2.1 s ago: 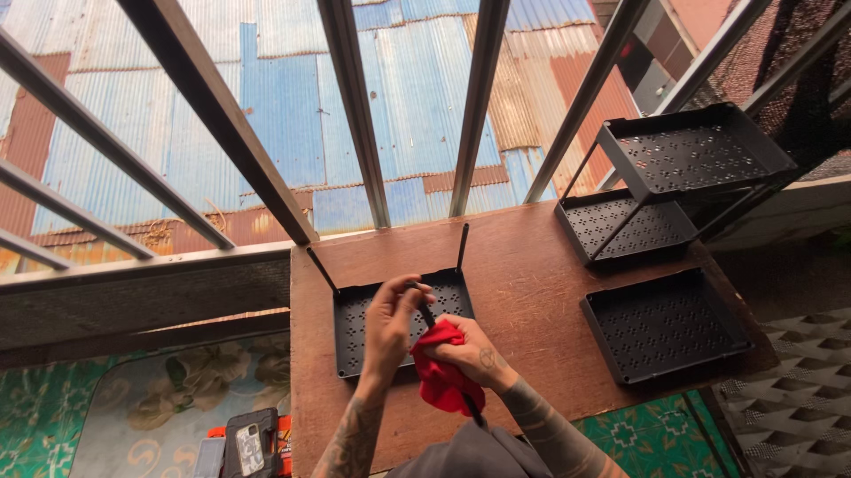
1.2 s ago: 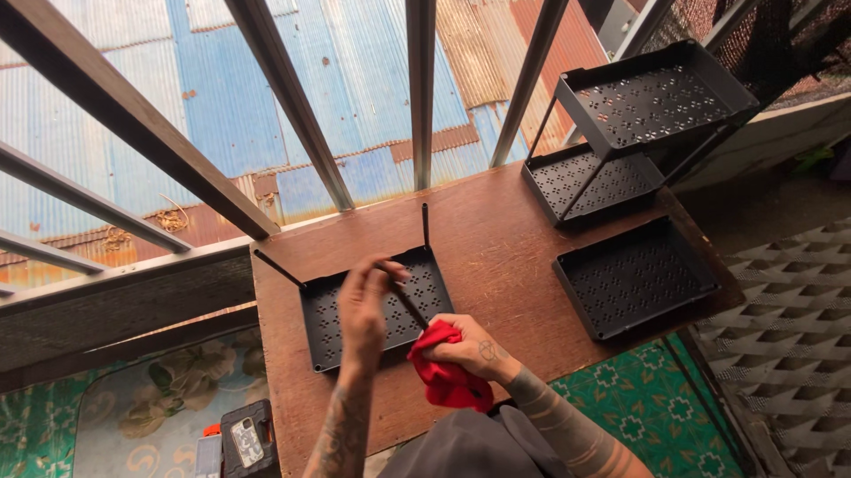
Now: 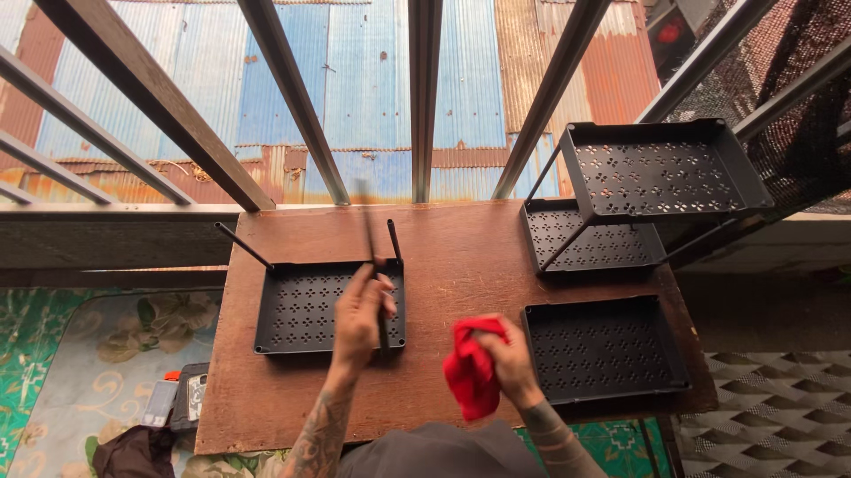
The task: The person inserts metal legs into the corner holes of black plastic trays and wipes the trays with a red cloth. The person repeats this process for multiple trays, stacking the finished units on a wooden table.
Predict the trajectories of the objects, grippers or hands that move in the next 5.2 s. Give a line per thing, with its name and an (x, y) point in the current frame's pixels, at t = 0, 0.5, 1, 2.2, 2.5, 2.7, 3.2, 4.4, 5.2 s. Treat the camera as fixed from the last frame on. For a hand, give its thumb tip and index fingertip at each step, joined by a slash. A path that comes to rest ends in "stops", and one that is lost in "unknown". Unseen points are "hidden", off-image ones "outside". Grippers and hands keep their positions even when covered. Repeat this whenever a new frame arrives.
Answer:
red cloth: (472, 366) (474, 323) (480, 324) (465, 330) (429, 374) (441, 376) (440, 377) (434, 367) (482, 301)
black metal rod: (374, 270) (482, 309) (485, 313) (481, 307) (428, 345) (423, 336) (428, 332) (438, 312) (490, 289)
left hand: (378, 283)/(387, 263) (460, 336)/(467, 324) (465, 336)/(476, 329) (426, 320)/(439, 304) (412, 299)/(424, 294) (375, 271)/(387, 263) (398, 272)/(410, 269) (442, 286)/(449, 279) (445, 333)/(451, 328)
right hand: (473, 335)/(462, 324) (502, 285)/(482, 285) (514, 278)/(496, 277) (466, 311)/(458, 298) (419, 362)/(415, 352) (425, 361)/(425, 347) (425, 361)/(418, 348) (425, 326)/(420, 312) (528, 261)/(512, 256)

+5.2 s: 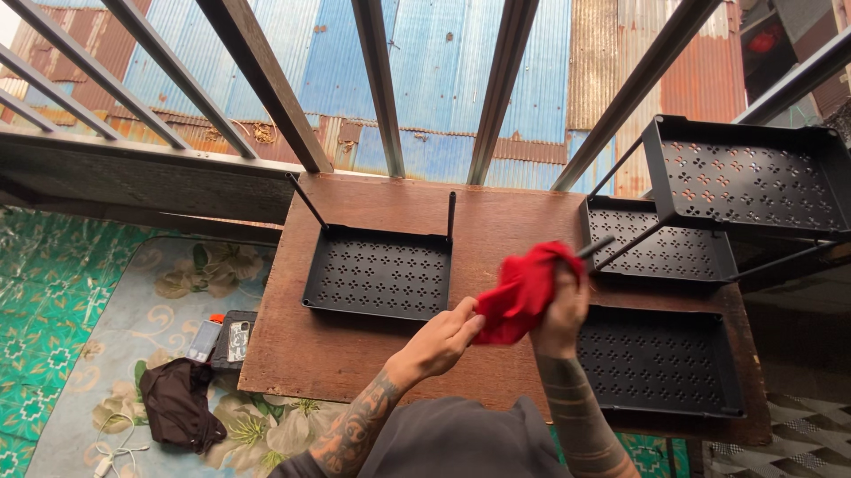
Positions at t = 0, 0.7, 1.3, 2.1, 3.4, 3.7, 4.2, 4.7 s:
red cloth: (525, 292) (529, 291) (557, 258) (453, 359) (495, 342) stops
black metal rod: (535, 281) (543, 273) (548, 274) (425, 296) (425, 300) (425, 291) (378, 276) (341, 286)
left hand: (484, 318)/(489, 314) (485, 322)/(496, 341) (492, 325)/(498, 342) (422, 283)/(431, 279) (427, 299)/(432, 286) (394, 308)/(393, 287) (324, 318)/(320, 300) (335, 321)/(332, 299)
right hand: (578, 258)/(561, 252) (582, 248)/(561, 242) (594, 224)/(569, 216) (440, 343)/(437, 336) (434, 331)/(429, 320) (422, 307)/(418, 297) (364, 287)/(361, 278) (329, 294)/(327, 286)

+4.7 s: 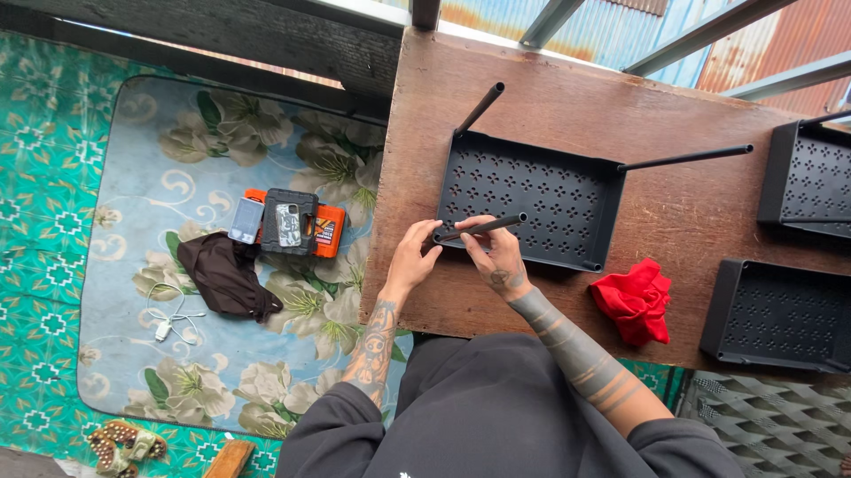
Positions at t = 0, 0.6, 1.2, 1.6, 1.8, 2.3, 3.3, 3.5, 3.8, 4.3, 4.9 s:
black metal rod: (481, 227) (461, 247) (451, 244) (444, 253) (444, 246) (445, 231) (452, 250) stops
left hand: (440, 249)/(440, 221) (445, 244)/(446, 227) (450, 247)/(449, 229) (451, 252)/(450, 236) (449, 253)/(447, 237) (447, 239)/(446, 224) (450, 171)/(439, 138) (463, 165)/(456, 138) (462, 157)/(457, 146) (468, 163)/(457, 140) (631, 157)/(656, 95)
right hand: (466, 236)/(465, 225) (450, 251)/(452, 237) (468, 255)/(469, 249) (474, 264)/(487, 250) (477, 258)/(477, 247) (472, 248)/(470, 234) (526, 139)/(524, 72) (495, 120)/(487, 106) (478, 128)/(492, 128) (477, 126)/(476, 115) (715, 228)/(769, 179)

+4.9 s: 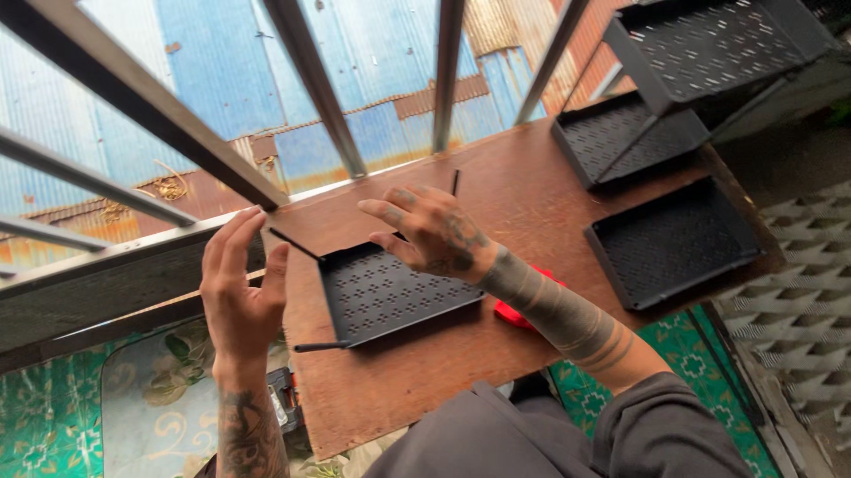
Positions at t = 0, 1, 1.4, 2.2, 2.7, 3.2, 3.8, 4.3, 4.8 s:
red cloth: (516, 309) (516, 309) (516, 309) (516, 309) (510, 284) (516, 291) (544, 244) (532, 264) (511, 254)
black metal rod: hidden hidden hidden (643, 190) (501, 248) (482, 255) (560, 216) (518, 221) (526, 231)
left hand: (283, 244)/(260, 215) (601, 222)/(585, 207) (593, 216)/(569, 201) (592, 220)/(580, 217) (508, 288)/(505, 282) (495, 313)/(496, 305) (538, 268)/(547, 263) (490, 277)/(498, 288) (499, 289)/(503, 284)
right hand: (375, 239)/(366, 203) (690, 180)/(691, 170) (657, 179)/(673, 165) (693, 156)/(702, 158) (525, 270)/(517, 228) (534, 288)/(522, 270) (558, 221)/(548, 202) (544, 269)/(535, 229) (550, 206)/(542, 191)

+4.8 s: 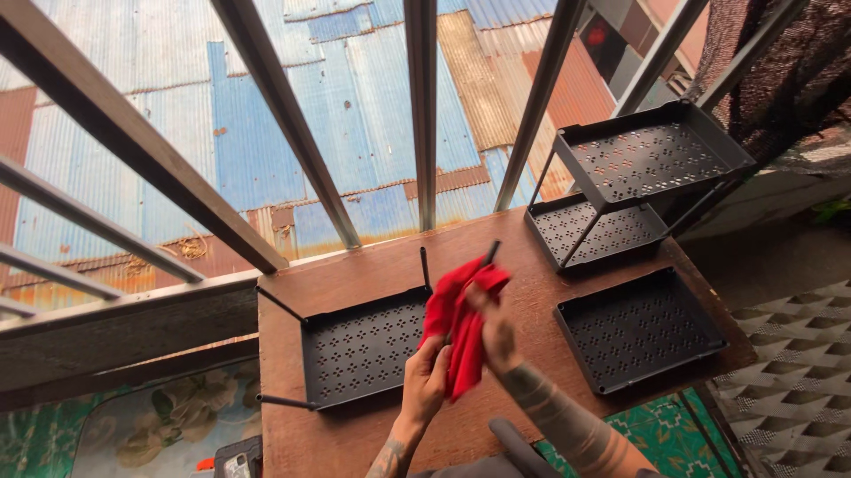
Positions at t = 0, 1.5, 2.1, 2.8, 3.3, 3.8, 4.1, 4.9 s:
red cloth: (459, 319) (447, 341) (465, 396) (468, 396) (470, 384) (460, 376) (464, 384) (557, 313)
black metal rod: (468, 299) (457, 307) (409, 337) (415, 332) (431, 335) (460, 371) (451, 353) (572, 313)
left hand: (447, 351)/(453, 346) (442, 360)/(444, 355) (399, 309)/(393, 306) (401, 302)/(409, 295) (419, 310)/(418, 306) (443, 324)/(454, 312) (435, 314)/(449, 305) (519, 324)/(530, 331)
right hand: (482, 277)/(479, 265) (446, 326)/(443, 314) (438, 385)/(429, 369) (446, 383)/(440, 369) (447, 374)/(438, 352) (443, 368)/(435, 354) (448, 373)/(440, 361) (577, 291)/(576, 280)

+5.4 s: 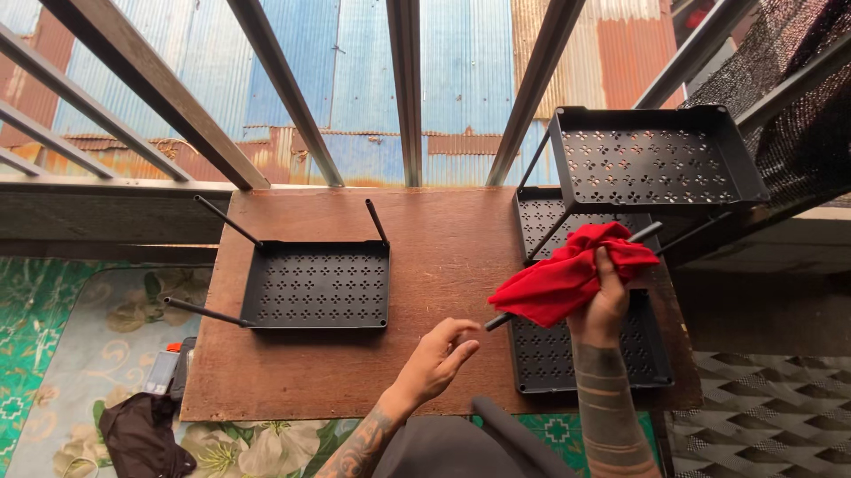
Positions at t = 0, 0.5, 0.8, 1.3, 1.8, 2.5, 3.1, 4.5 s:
red cloth: (569, 276) (546, 261) (504, 276) (497, 281) (530, 269) (506, 291) (488, 306) (468, 347)
black metal rod: (573, 276) (539, 272) (500, 285) (491, 289) (521, 277) (504, 292) (502, 287) (421, 288)
left hand: (473, 342)/(474, 332) (484, 332)/(487, 320) (469, 322)/(475, 304) (473, 313)/(469, 292) (482, 323)/(486, 309) (480, 323)/(482, 304) (483, 322)/(489, 316) (391, 251)/(399, 243)
right hand: (603, 250)/(593, 236) (549, 236)/(546, 222) (517, 250)/(506, 236) (527, 249)/(528, 226) (540, 256)/(534, 237) (535, 267)/(536, 241) (497, 297)/(497, 271) (455, 341)/(445, 326)

